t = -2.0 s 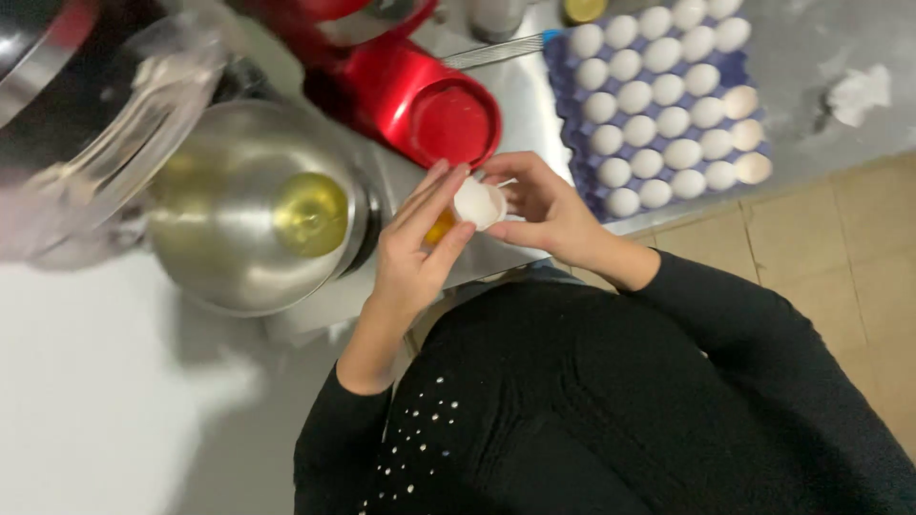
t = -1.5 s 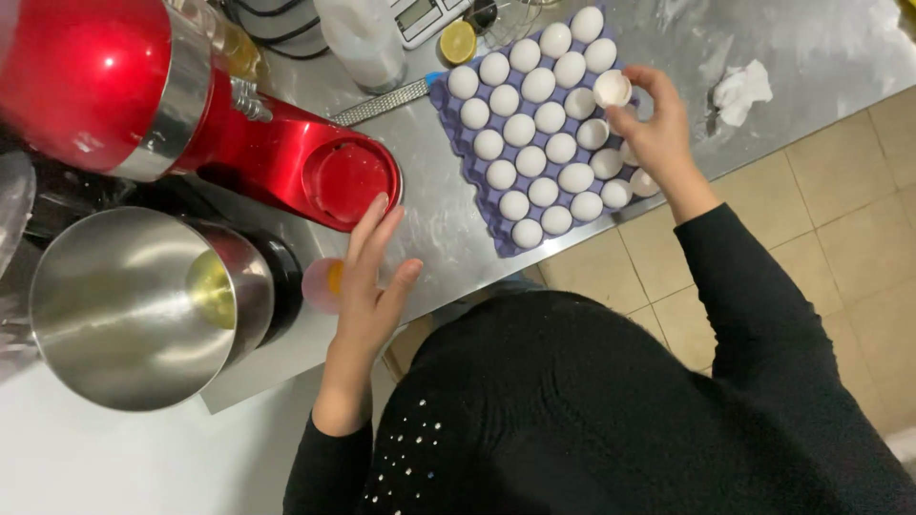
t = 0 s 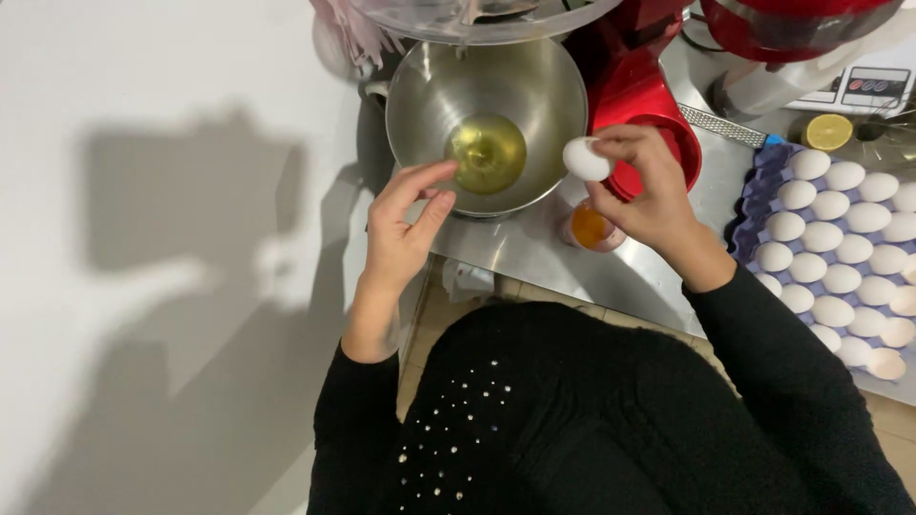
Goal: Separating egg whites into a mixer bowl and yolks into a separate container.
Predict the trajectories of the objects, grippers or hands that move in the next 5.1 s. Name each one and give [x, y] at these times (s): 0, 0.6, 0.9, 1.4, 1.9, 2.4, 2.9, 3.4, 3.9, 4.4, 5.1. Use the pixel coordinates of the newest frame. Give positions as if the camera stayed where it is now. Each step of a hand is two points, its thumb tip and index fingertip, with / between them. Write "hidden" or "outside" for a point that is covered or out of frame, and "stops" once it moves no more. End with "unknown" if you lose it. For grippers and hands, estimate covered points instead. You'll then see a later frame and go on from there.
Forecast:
white egg: [585, 159] [593, 166] [591, 165] [536, 152] [516, 150] [514, 155] [510, 157] [504, 147] [504, 142] [515, 150] [516, 154]
left hand: [452, 194]/[449, 164] [470, 196]/[472, 167] [517, 194]/[521, 159] [527, 177]/[531, 130] [518, 167]/[513, 125] [512, 170]/[507, 130] [511, 172]/[505, 132] [501, 156]/[499, 117] [490, 148]/[493, 109] [488, 151]/[494, 110] [475, 153]/[485, 110]
right hand: [590, 184]/[602, 148] [593, 189]/[601, 167] [594, 189]/[598, 172] [553, 170]/[549, 131] [523, 174]/[525, 127] [520, 177]/[522, 135] [515, 182]/[519, 142] [515, 169]/[522, 134] [531, 158]/[526, 130] [536, 165]/[526, 131] [536, 168]/[531, 133]

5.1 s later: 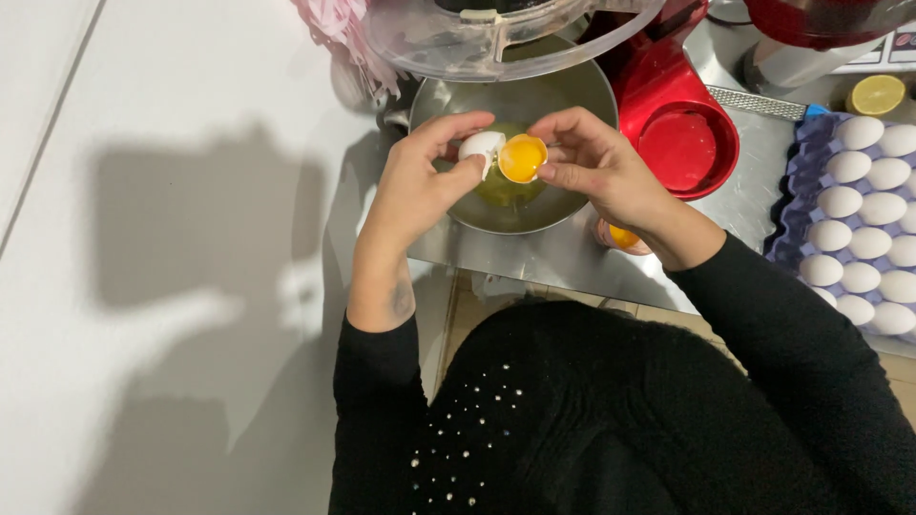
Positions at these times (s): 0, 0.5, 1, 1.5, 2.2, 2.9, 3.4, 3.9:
white egg: [522, 157] [535, 151] [548, 150] [552, 155] [548, 162] [576, 135] [541, 161] [537, 163]
white eggshell half: [481, 149] [475, 165] [510, 174] [511, 176] [515, 180] [505, 173] stops
left hand: [480, 163]/[487, 116] [483, 189]/[485, 134] [519, 197]/[506, 153] [518, 196]/[511, 155] [523, 199]/[519, 158] [509, 195]/[501, 154] [506, 195]/[500, 151] [510, 194]/[510, 150]
right hand: [545, 171]/[537, 135] [553, 170]/[550, 129] [562, 175]/[565, 131] [563, 179]/[565, 136] [555, 186]/[550, 145] [582, 166]/[563, 133] [551, 191]/[540, 154] [548, 193]/[541, 152]

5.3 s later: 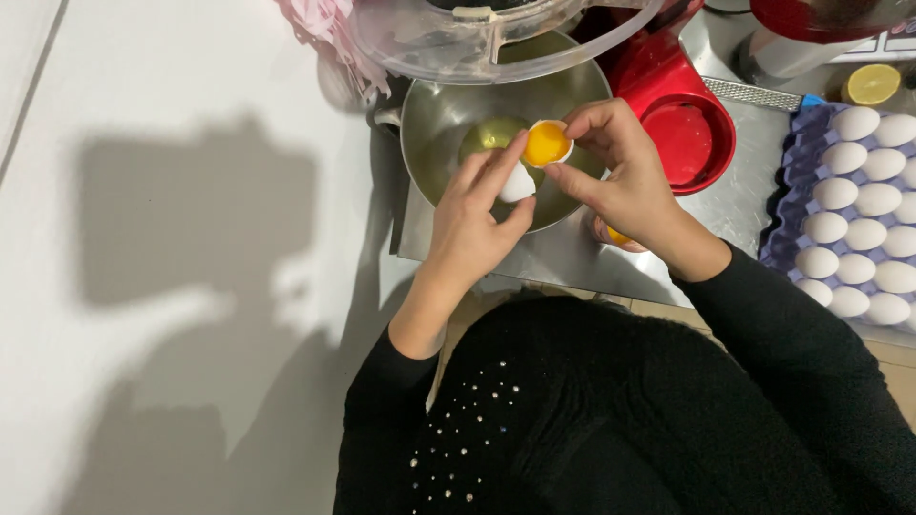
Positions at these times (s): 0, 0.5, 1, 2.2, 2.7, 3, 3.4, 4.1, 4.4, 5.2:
white egg: [547, 143] [560, 124] [578, 112] [572, 119] [641, 141] [665, 184] [670, 192] [876, 219] outside outside
white eggshell half: [515, 183] [532, 198] [506, 172] [507, 185] [535, 166] [612, 170] [662, 155] hidden hidden hidden
left hand: [531, 204]/[525, 133] [543, 214]/[546, 154] [516, 187]/[521, 132] [522, 201]/[513, 132] [540, 194]/[535, 138] [608, 198]/[613, 146] [656, 185]/[664, 124] [829, 255]/[840, 168] [794, 233]/[816, 170] [637, 170]/[642, 124]
right hand: [553, 174]/[574, 134] [561, 153]/[591, 117] [578, 148]/[612, 108] [573, 156]/[606, 112] [650, 174]/[687, 135] [668, 209]/[698, 179] [671, 218]/[678, 191] [881, 242]/outside outside outside

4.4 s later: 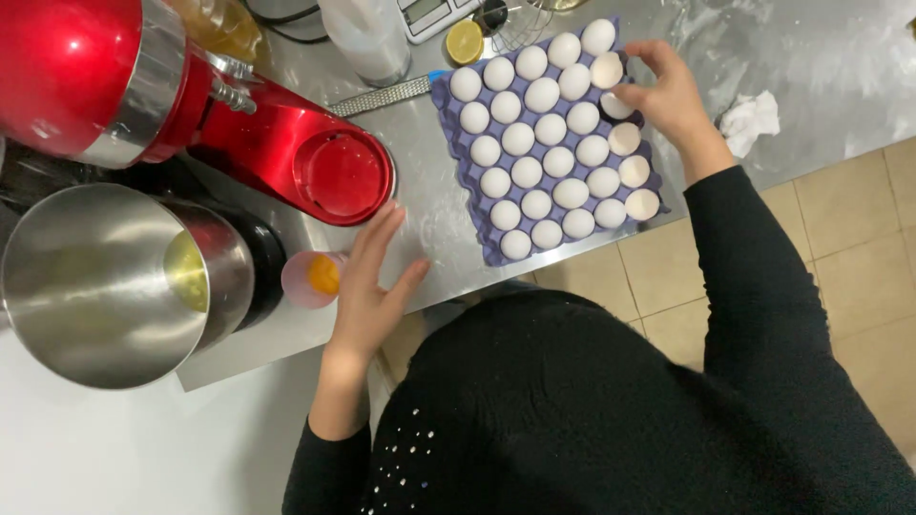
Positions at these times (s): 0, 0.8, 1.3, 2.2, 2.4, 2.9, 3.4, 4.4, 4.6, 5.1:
white egg: [607, 70] [571, 93] [571, 93] hidden hidden hidden hidden hidden hidden hidden
white egg: [598, 36] [534, 67] [173, 296] [125, 329] [67, 370] [90, 359] [93, 355] [90, 350] [85, 354] [114, 341]
left hand: [425, 266]/[399, 213] [237, 318]/[200, 292] [104, 405]/[75, 390] [103, 378]/[61, 362] [139, 367]/[87, 343] [147, 344]/[107, 316] [144, 336]/[122, 305] [105, 347]/[94, 313] [91, 353]/[82, 316] [65, 354]/[46, 325]
right hand: [618, 90]/[630, 48] [558, 63]/[535, 35] [234, 292]/[199, 260] [200, 307]/[155, 307] [146, 343]/[109, 303] [152, 349]/[106, 320] [150, 344]/[98, 323] [165, 324]/[146, 300] stops

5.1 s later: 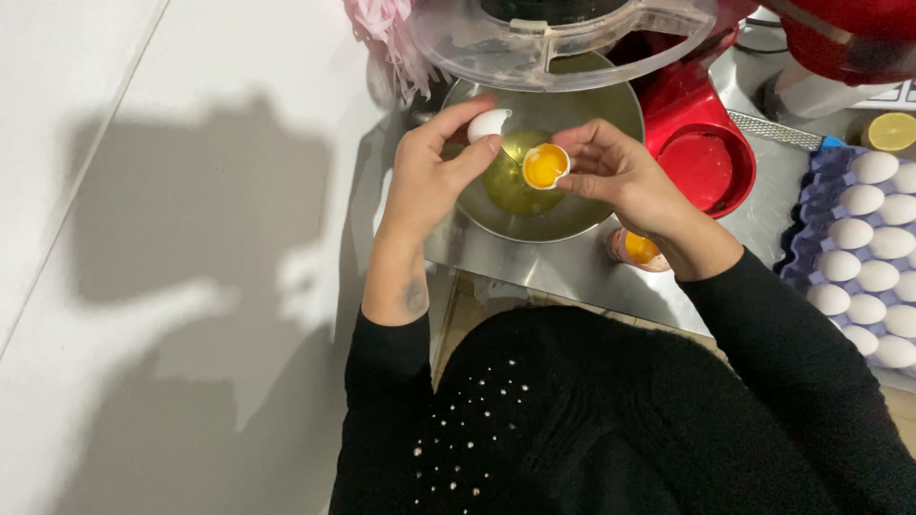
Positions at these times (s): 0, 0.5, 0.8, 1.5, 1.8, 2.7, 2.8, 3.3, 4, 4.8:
white egg: [545, 166] [563, 161] [568, 165] [564, 172] [566, 171] [599, 150] [591, 155] [560, 170] stops
white eggshell half: [488, 126] [517, 172] [526, 180] [529, 183] [532, 182] [513, 173] [514, 172] [515, 177] [522, 182] [507, 171]
left hand: [495, 145]/[492, 107] [522, 198]/[520, 144] [529, 205]/[531, 152] [535, 204]/[528, 158] [532, 204]/[520, 160] [514, 199]/[502, 154] [513, 199]/[500, 154] [514, 201]/[505, 150] [523, 205]/[522, 151] [516, 198]/[522, 140]
right hand: [564, 184]/[559, 148] [577, 182]/[581, 143] [579, 189]/[582, 145] [567, 197]/[573, 151] [563, 196]/[567, 152] [598, 179]/[594, 129] [594, 184]/[588, 132] [579, 195]/[554, 157] [571, 199]/[549, 160] [577, 198]/[565, 159]

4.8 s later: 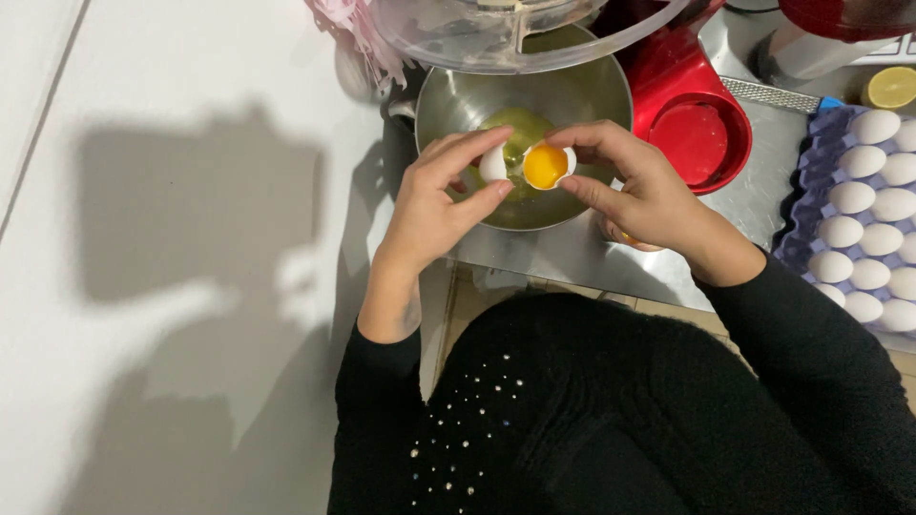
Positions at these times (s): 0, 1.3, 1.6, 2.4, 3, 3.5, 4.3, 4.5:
white egg: [548, 164] [563, 139] [581, 134] [697, 202] [687, 188] [790, 201] outside outside
white egg: hidden hidden hidden hidden hidden hidden [912, 164] [893, 160]
white eggshell half: [494, 163] [529, 199] [494, 174] [503, 143] [511, 151] hidden hidden hidden
left hand: [505, 190]/[507, 130] [544, 217]/[542, 156] [513, 201]/[521, 157] [501, 175]/[534, 163] [513, 182]/[500, 118] [635, 234]/[632, 126] [612, 226]/[617, 185] [609, 223]/[613, 179]
right hand: [568, 186]/[553, 147] [579, 161]/[583, 112] [592, 159]/[601, 109] [666, 228]/[642, 210] [642, 214]/[667, 170] [664, 227]/[684, 166] outside [884, 174]/[898, 144]

